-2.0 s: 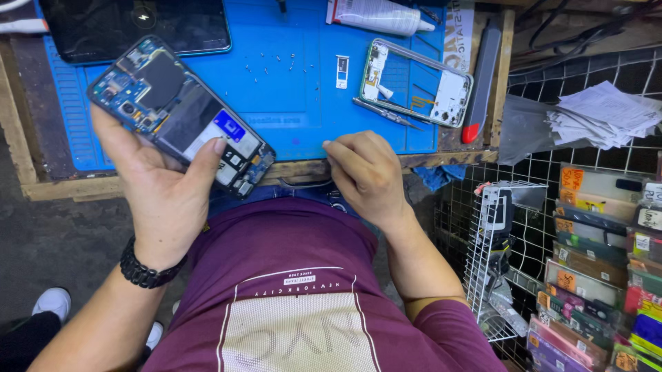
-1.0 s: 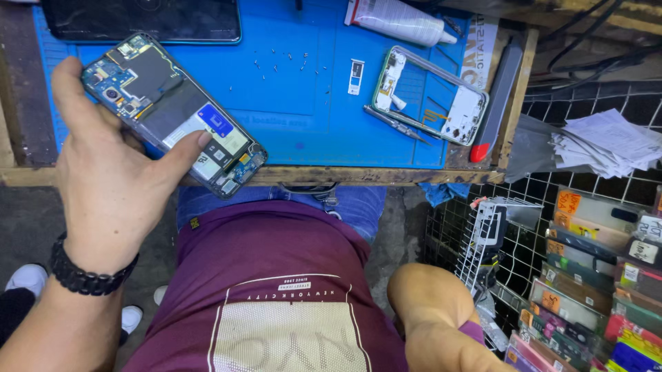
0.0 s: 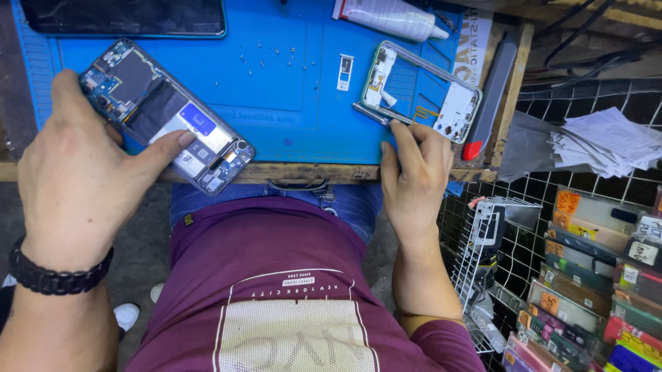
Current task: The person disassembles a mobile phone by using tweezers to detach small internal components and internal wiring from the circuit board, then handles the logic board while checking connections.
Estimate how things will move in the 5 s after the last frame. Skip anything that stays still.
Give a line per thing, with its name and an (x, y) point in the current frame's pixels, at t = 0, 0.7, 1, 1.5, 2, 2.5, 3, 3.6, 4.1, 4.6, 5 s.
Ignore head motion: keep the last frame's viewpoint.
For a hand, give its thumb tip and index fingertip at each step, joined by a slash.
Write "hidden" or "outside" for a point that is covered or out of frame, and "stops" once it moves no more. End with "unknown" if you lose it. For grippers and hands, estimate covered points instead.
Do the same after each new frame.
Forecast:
opened smartphone with exposed circuitry: (167, 117) (199, 111) (201, 118) (198, 117) (207, 116) (210, 117) (201, 127) (196, 126) (193, 127) (211, 117) (201, 124)
black curved tweezers: (389, 115) (411, 113) (408, 122) (351, 155) (328, 191) (335, 185) (391, 170) (450, 164) (447, 146) (312, 198) (288, 200)
left hand: (184, 142)/(93, 109) (196, 140)/(176, 105) (228, 172)/(219, 143) (249, 197)/(239, 156) (256, 198)/(251, 160) (254, 199)/(251, 163) (252, 200)/(232, 170) (249, 198)/(227, 175) (253, 199)/(232, 175) (259, 194)/(243, 170) (254, 199)/(240, 179)
right hand: (385, 148)/(395, 126) (423, 129)/(424, 115) (423, 134)/(424, 130) (373, 170)/(373, 153) (339, 205)/(335, 180) (315, 190)/(313, 170) (361, 170)/(377, 161) (417, 154)/(439, 148) (424, 134)/(441, 128) (303, 196)/(314, 188) (282, 194)/(291, 186)

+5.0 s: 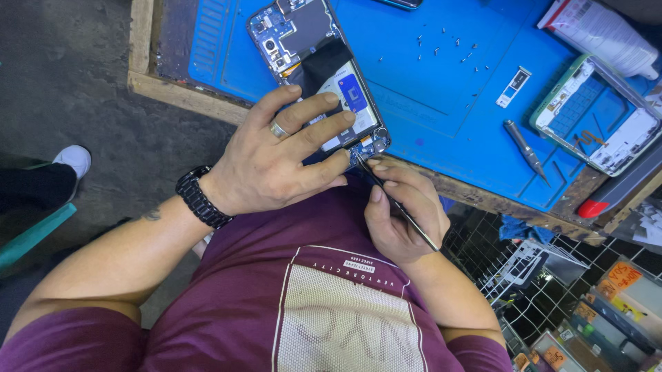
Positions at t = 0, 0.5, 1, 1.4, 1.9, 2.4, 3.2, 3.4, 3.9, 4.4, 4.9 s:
black curved tweezers: (398, 205) (400, 205) (397, 206) (396, 207) (392, 210) (390, 211) (393, 209) (392, 209) (390, 211) stops
right hand: (375, 185)/(392, 183) (379, 185)/(393, 184) (377, 184)/(390, 185) (376, 184)/(388, 186) (371, 189)/(383, 189) (369, 190)/(381, 191) (372, 185)/(386, 187) (373, 186)/(384, 187) (370, 189)/(381, 189) stops

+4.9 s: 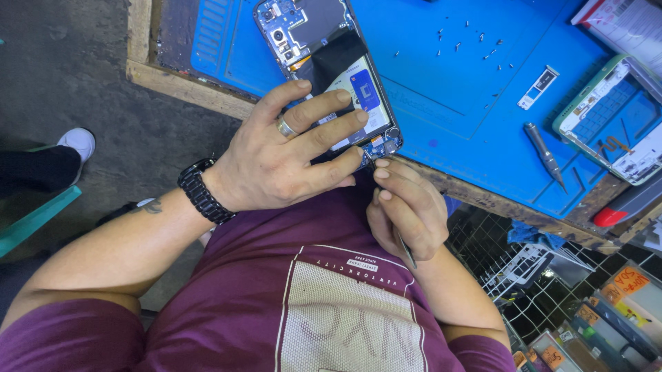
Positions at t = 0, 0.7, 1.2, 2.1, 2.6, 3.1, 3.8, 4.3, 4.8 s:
black curved tweezers: (392, 214) (390, 214) (402, 214) (405, 210) (403, 209) (403, 209) (408, 209) (423, 212) (420, 212)
left hand: (346, 176)/(346, 154) (345, 178)/(347, 153) (346, 180)/(348, 153) (348, 175)/(360, 140) (345, 174)/(357, 140) unknown
right hand: (374, 186)/(386, 192) (372, 187)/(382, 193) (381, 191)/(398, 193) (393, 186)/(404, 195) (392, 185)/(400, 195) (394, 181)/(400, 193) (397, 189)/(409, 196) (409, 189)/(426, 194) (404, 188)/(420, 193)

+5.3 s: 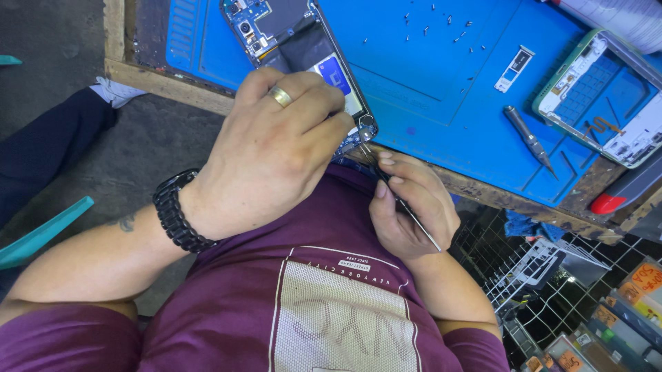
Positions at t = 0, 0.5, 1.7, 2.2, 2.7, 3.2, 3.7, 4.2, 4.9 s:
opened smartphone with exposed circuitry: (300, 68) (306, 68) (306, 71) (307, 69) (303, 69) (307, 81) stops
black curved tweezers: (399, 200) (405, 198) (398, 203) (401, 204) (474, 197) (467, 196) (447, 187) (432, 179) (445, 147)
left hand: (334, 143)/(342, 129) (331, 146)/(346, 126) (332, 148)/(346, 128) (342, 167)/(348, 131) (335, 181)/(350, 129) (313, 147)/(361, 105) stops
right hand: (381, 177)/(396, 180) (384, 173)/(398, 174) (380, 177)/(391, 182) (383, 179)/(396, 184) (435, 184)/(454, 178) (477, 194)/(453, 166) (428, 173)/(434, 165) (416, 173)/(418, 163) (431, 150)/(431, 130)

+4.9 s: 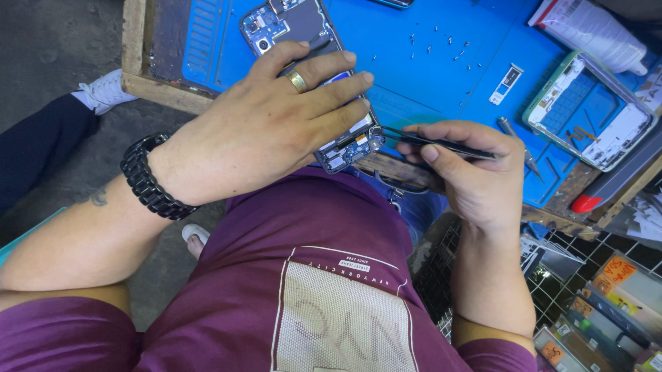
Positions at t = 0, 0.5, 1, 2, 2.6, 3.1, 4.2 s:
opened smartphone with exposed circuitry: (312, 81) (313, 83) (313, 91) (342, 110) stops
black curved tweezers: (440, 144) (441, 148) (441, 204) (416, 222) (422, 223) (422, 222) (413, 225)
left hand: (317, 140)/(366, 104) (312, 156)/(367, 107) (323, 170)/(383, 114) (375, 175)/(413, 99) (374, 176)/(408, 100) (371, 172)/(413, 110) (369, 181)/(410, 117)
right hand: (427, 147)/(426, 128) (429, 152)/(428, 134) (430, 200)/(437, 191) (413, 199)/(400, 142) (425, 200)/(404, 141) (427, 200)/(404, 138) (402, 208)/(402, 146)

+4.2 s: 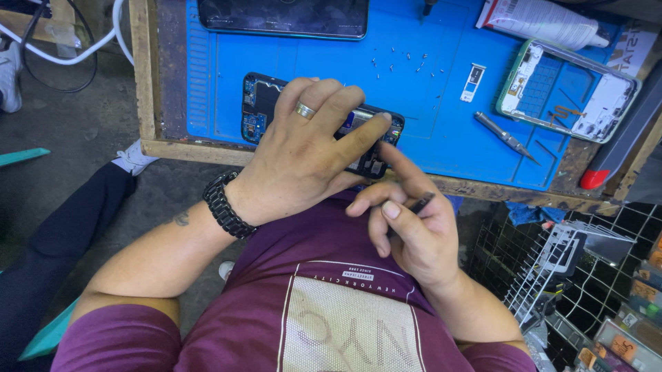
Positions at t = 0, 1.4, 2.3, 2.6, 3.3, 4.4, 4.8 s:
opened smartphone with exposed circuitry: (323, 124) (322, 125) (321, 124) (323, 128) (314, 142) stops
black curved tweezers: (410, 215) (423, 198) (424, 181) (474, 186) (436, 206) (426, 210) (436, 214)
left hand: (364, 181)/(383, 119) (367, 180)/(375, 100) (369, 177)/(374, 103) (364, 192)/(375, 107) (335, 212)/(376, 142) (342, 218)/(388, 156) (349, 216)/(390, 159)
right hand: (395, 201)/(388, 145) (395, 183)/(406, 132) (401, 166)/(414, 127) (479, 169)/(461, 135) (423, 207)/(446, 191) (411, 202)/(427, 196) (422, 205)/(441, 198)

